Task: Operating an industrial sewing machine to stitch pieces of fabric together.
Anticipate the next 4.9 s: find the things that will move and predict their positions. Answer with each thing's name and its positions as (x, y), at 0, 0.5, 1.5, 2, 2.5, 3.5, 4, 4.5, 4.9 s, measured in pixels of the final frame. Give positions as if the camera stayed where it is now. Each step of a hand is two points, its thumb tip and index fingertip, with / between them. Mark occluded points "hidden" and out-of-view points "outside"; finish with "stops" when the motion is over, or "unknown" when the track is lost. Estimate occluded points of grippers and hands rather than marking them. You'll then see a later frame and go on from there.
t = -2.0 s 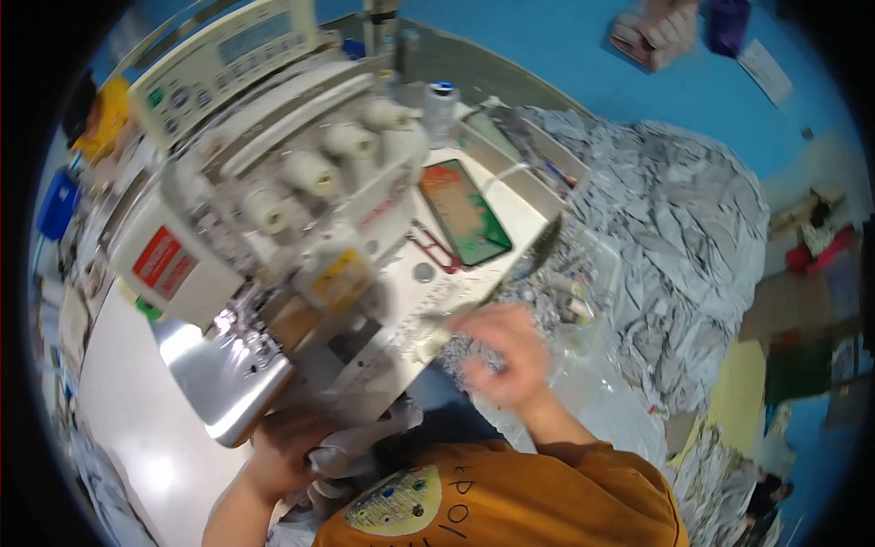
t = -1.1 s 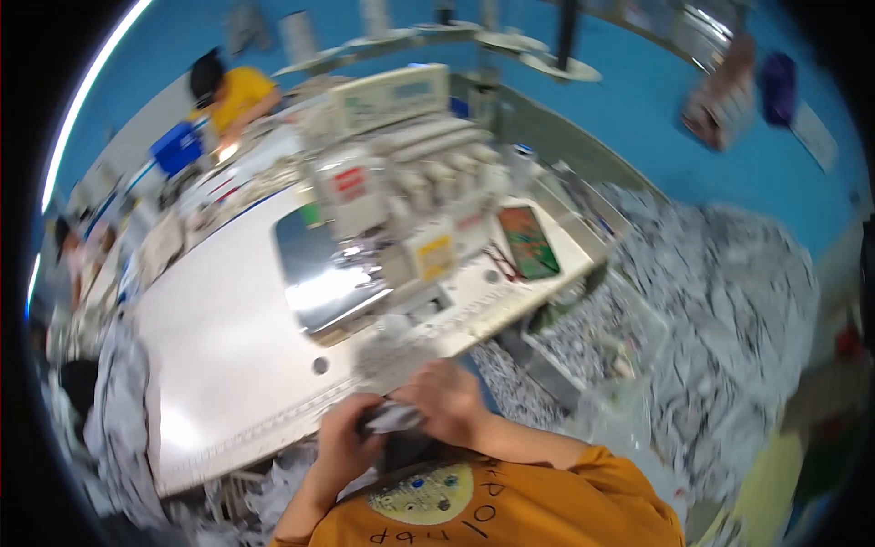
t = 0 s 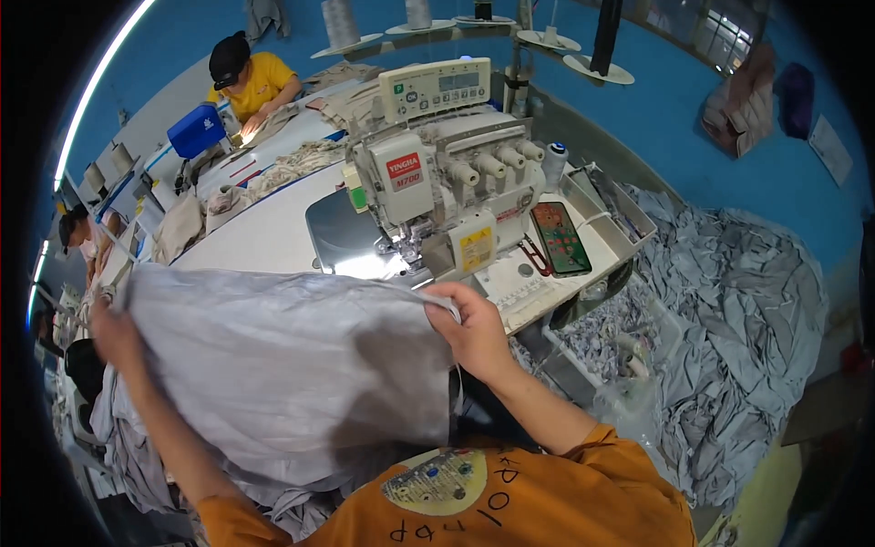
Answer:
light grey fabric piece with ties: (287, 362) (329, 385) (353, 371) (354, 361) (361, 365) (362, 381) (368, 378) (366, 369) (362, 348)
left hand: (120, 296)/(98, 285) (384, 306)/(378, 280) (392, 285)/(389, 277) (382, 266)/(386, 259) (386, 292)/(393, 262) (390, 325)/(413, 301) (386, 318)/(407, 297) (381, 309)/(402, 288) (355, 263)/(378, 242)
right hand: (429, 312)/(425, 298) (407, 301)/(404, 285) (432, 269)/(445, 273) (428, 257)/(439, 264) (464, 292)/(460, 280) (437, 309)/(439, 320) (436, 308)/(442, 319) (434, 305)/(436, 312) (432, 303)/(435, 307)

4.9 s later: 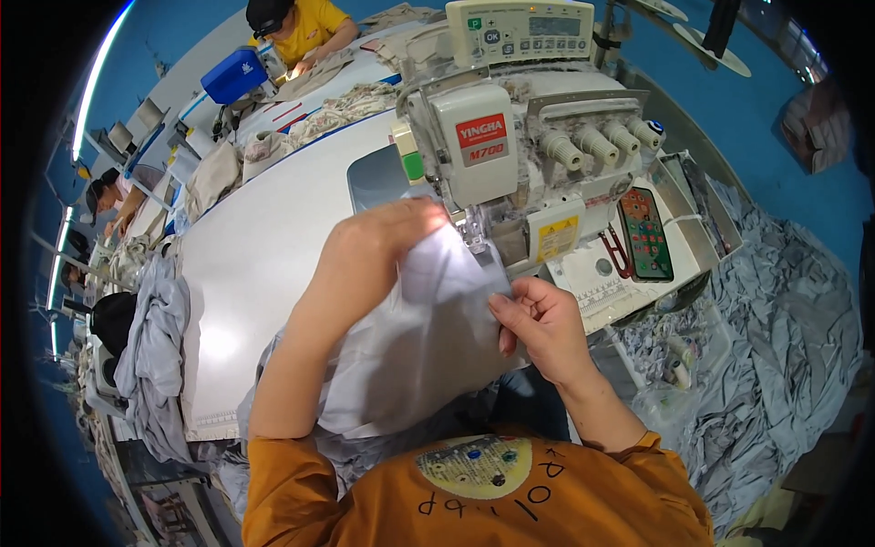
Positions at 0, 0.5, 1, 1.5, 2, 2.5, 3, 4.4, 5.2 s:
light grey fabric piece with ties: (403, 349) (416, 332) (406, 339) (372, 297) (351, 281) (331, 257) (379, 299) (353, 293) (321, 277)
left hand: (403, 243)/(435, 220) (344, 403)/(330, 399) (265, 353)/(266, 343) (225, 256)/(214, 241) (177, 167)/(174, 157) (139, 78)/(140, 68) (373, 363)/(356, 331) (257, 319)/(250, 308) (126, 114)/(123, 108)

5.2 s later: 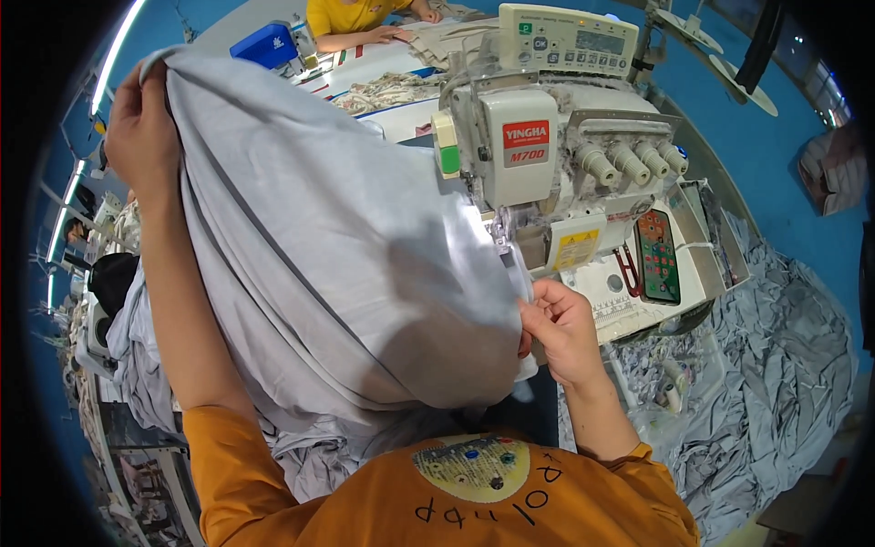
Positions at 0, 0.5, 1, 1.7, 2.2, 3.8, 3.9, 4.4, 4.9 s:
light grey fabric piece with ties: (342, 260) (331, 264) (333, 277) (361, 280) (359, 286) (370, 266) (358, 272) (368, 275) (348, 261)
left hand: (156, 68)/(153, 62) (129, 62)/(122, 73) (165, 64)/(149, 68) (257, 253)/(256, 249) (320, 322)/(326, 308) (318, 212)/(289, 167) (374, 349)/(362, 324) (265, 212)/(275, 212) (260, 89)/(260, 84)

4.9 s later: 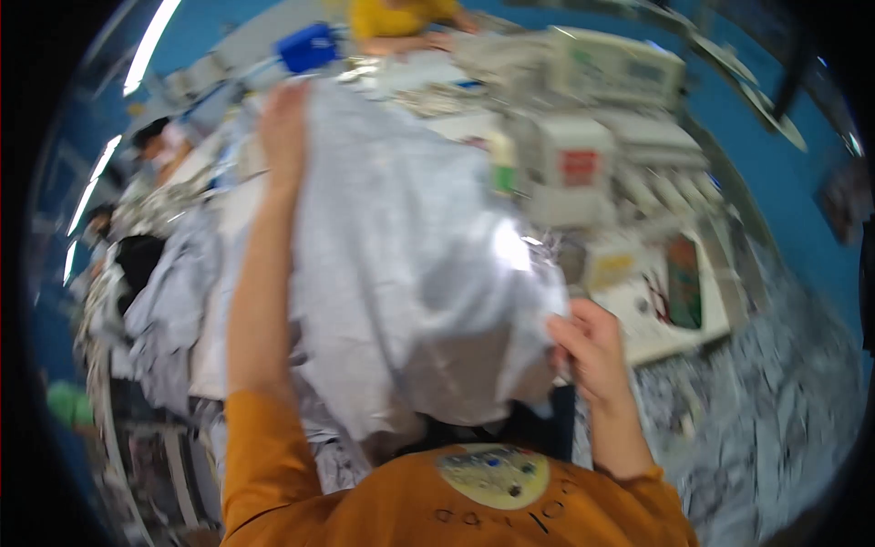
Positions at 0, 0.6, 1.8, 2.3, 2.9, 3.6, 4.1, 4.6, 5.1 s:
light grey fabric piece with ties: (390, 267) (349, 278) (319, 284) (392, 258) (390, 254) (386, 246) (355, 248) (349, 322) (339, 278)
left hand: (308, 89)/(307, 85) (368, 140)/(346, 122) (538, 359)/(541, 347) (500, 330)/(532, 300) (504, 341)/(530, 312) (495, 319)/(531, 293) (474, 251)/(493, 228) (460, 243)/(460, 223) (451, 260)/(460, 241)
right hand: (553, 320)/(555, 326) (568, 305)/(566, 308) (541, 413)/(554, 398) (559, 329)/(576, 292) (556, 324)/(548, 302) (555, 316)/(544, 296) (448, 437)/(456, 416) (574, 441)/(561, 422) (564, 386)/(600, 349)

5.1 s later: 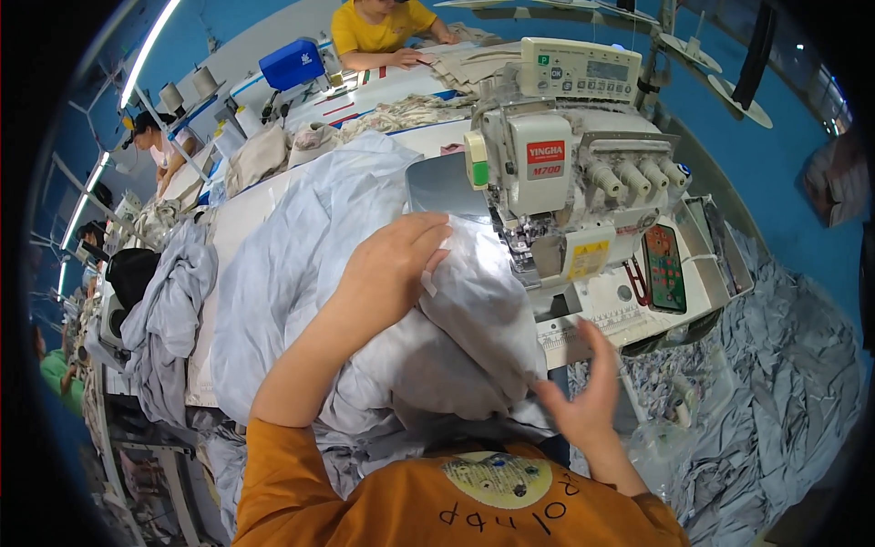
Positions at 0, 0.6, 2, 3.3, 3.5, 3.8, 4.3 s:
light grey fabric piece with ties: (335, 273) (338, 288) (361, 272) (362, 272) (362, 272) (356, 266) (377, 295)
left hand: (438, 254)/(446, 235) (445, 325)/(480, 295) (470, 302)/(511, 274) (473, 300)/(510, 277) (466, 293)/(506, 267) (456, 253)/(486, 230) (419, 406)/(410, 370)
right hand: (554, 371)/(586, 332) (536, 366)/(546, 337) (540, 317)/(562, 290) (533, 315)/(527, 315) (534, 314)/(527, 314) (532, 307)/(527, 313) (528, 308)/(522, 315)

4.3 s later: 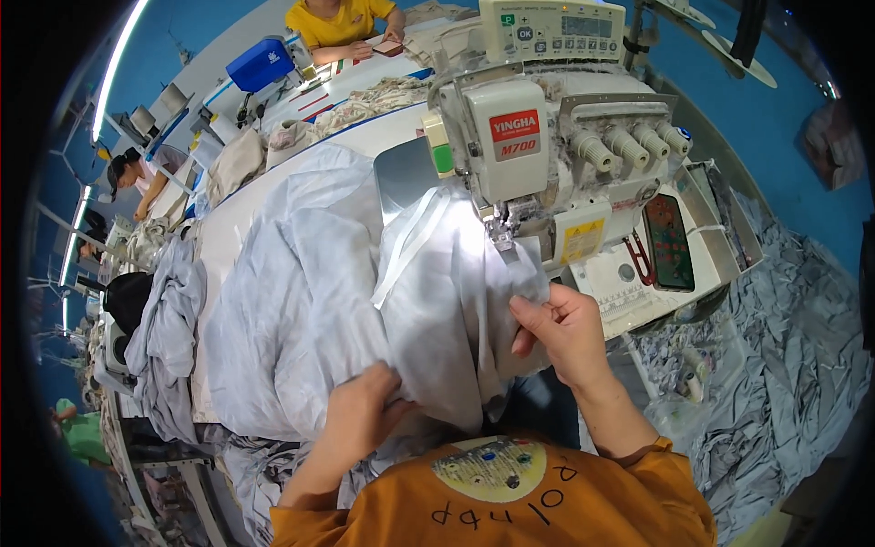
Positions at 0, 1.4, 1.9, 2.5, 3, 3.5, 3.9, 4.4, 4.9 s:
light grey fabric piece with ties: (355, 301) (380, 278) (371, 258) (371, 313) (370, 363) (376, 367) (372, 294) stops
left hand: (414, 409)/(401, 373) (240, 185)/(243, 179) (240, 86)/(234, 97) (328, 391)/(281, 363) (270, 333)/(261, 322) (106, 264)/(101, 260) (191, 295)/(181, 285) (338, 360)/(333, 325) (268, 332)/(263, 324)
right hand: (517, 302)/(513, 309) (520, 302)/(526, 315) (518, 303)/(517, 305) (457, 433)/(455, 408) (636, 338)/(627, 331) (668, 285)/(664, 255) (538, 405)/(542, 391) (521, 295)/(511, 304) (524, 297)/(515, 303)

